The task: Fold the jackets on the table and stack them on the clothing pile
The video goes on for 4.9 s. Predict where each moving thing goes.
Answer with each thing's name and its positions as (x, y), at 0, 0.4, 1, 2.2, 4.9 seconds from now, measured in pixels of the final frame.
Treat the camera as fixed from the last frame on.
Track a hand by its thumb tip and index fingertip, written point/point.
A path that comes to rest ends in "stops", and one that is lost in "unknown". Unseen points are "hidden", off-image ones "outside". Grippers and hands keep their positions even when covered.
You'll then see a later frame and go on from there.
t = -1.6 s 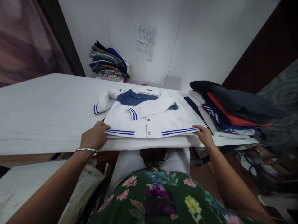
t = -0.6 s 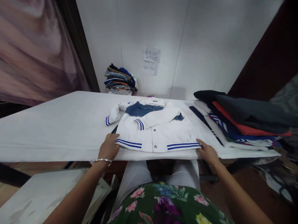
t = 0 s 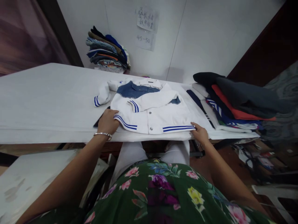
left hand: (116, 118)/(119, 111) (117, 117)/(120, 111) (105, 124)/(113, 118) (109, 124)/(116, 117) (118, 91)/(117, 93)
right hand: (193, 129)/(192, 123) (192, 129)/(191, 123) (197, 128)/(195, 121) (194, 131)/(192, 125) (188, 116)/(189, 114)

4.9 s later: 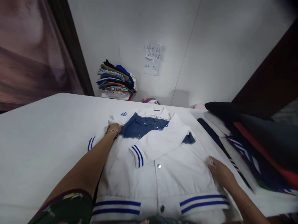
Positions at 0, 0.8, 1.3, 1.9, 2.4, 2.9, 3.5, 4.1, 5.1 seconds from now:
left hand: (122, 125)/(120, 128) (149, 144)/(144, 138) (147, 127)/(145, 129) (153, 116)/(150, 116) unknown
right hand: (210, 164)/(209, 157) (187, 150)/(182, 143) (215, 172)/(215, 164) (214, 172)/(210, 165) (172, 177)/(167, 165) (171, 171)/(165, 162) (186, 155)/(180, 146) unknown

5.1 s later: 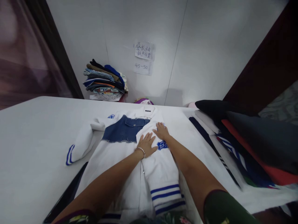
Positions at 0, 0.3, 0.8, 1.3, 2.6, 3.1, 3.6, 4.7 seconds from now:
white jacket with denim panel and blue striped trim: (138, 156) (138, 157) (139, 160) (137, 160) (132, 163) (132, 163) (130, 164) (97, 183)
left hand: (157, 147)/(155, 137) (157, 147)/(155, 137) (154, 131)/(152, 128) (145, 128)/(145, 126) (69, 137)/(69, 133) unknown
right hand: (153, 130)/(157, 124) (158, 145)/(159, 137) (167, 196)/(164, 173) (167, 202)/(161, 185) (154, 183)/(151, 168) (155, 183)/(152, 169) (155, 182)/(153, 168) (97, 107)/(101, 102)

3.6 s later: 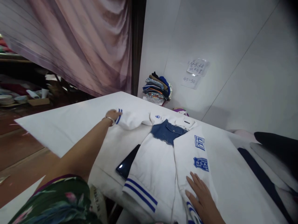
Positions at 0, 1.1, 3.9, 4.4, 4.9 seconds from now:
white jacket with denim panel and blue striped trim: (169, 161) (159, 160) (182, 165) (182, 162) (183, 162)
left hand: (118, 109)/(115, 109) (176, 101)/(185, 96) unknown
right hand: (187, 192)/(186, 178) (177, 107)/(173, 104) (173, 129)/(173, 124) (182, 131)/(183, 131) (178, 128)/(179, 126)

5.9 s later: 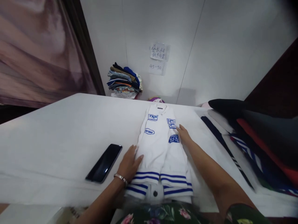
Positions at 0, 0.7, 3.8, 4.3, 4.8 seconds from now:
white jacket with denim panel and blue striped trim: (160, 149) (161, 151) hidden (150, 144) (148, 147)
left hand: (141, 156)/(138, 148) (145, 170)/(143, 163) unknown
right hand: (176, 128)/(179, 124) (184, 166)/(188, 155) unknown

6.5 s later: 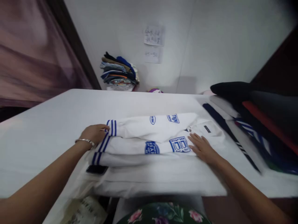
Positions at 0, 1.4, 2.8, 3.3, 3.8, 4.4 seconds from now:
white jacket with denim panel and blue striped trim: (151, 138) (161, 138) (188, 131) (186, 131) (188, 132) (187, 135)
left hand: (103, 130)/(107, 129) (114, 126)/(110, 115) (199, 97)/(194, 98) (203, 130)/(199, 120) (209, 139)/(205, 129) (171, 117)/(164, 118)
right hand: (190, 146)/(187, 136) (157, 145)/(155, 134) unknown

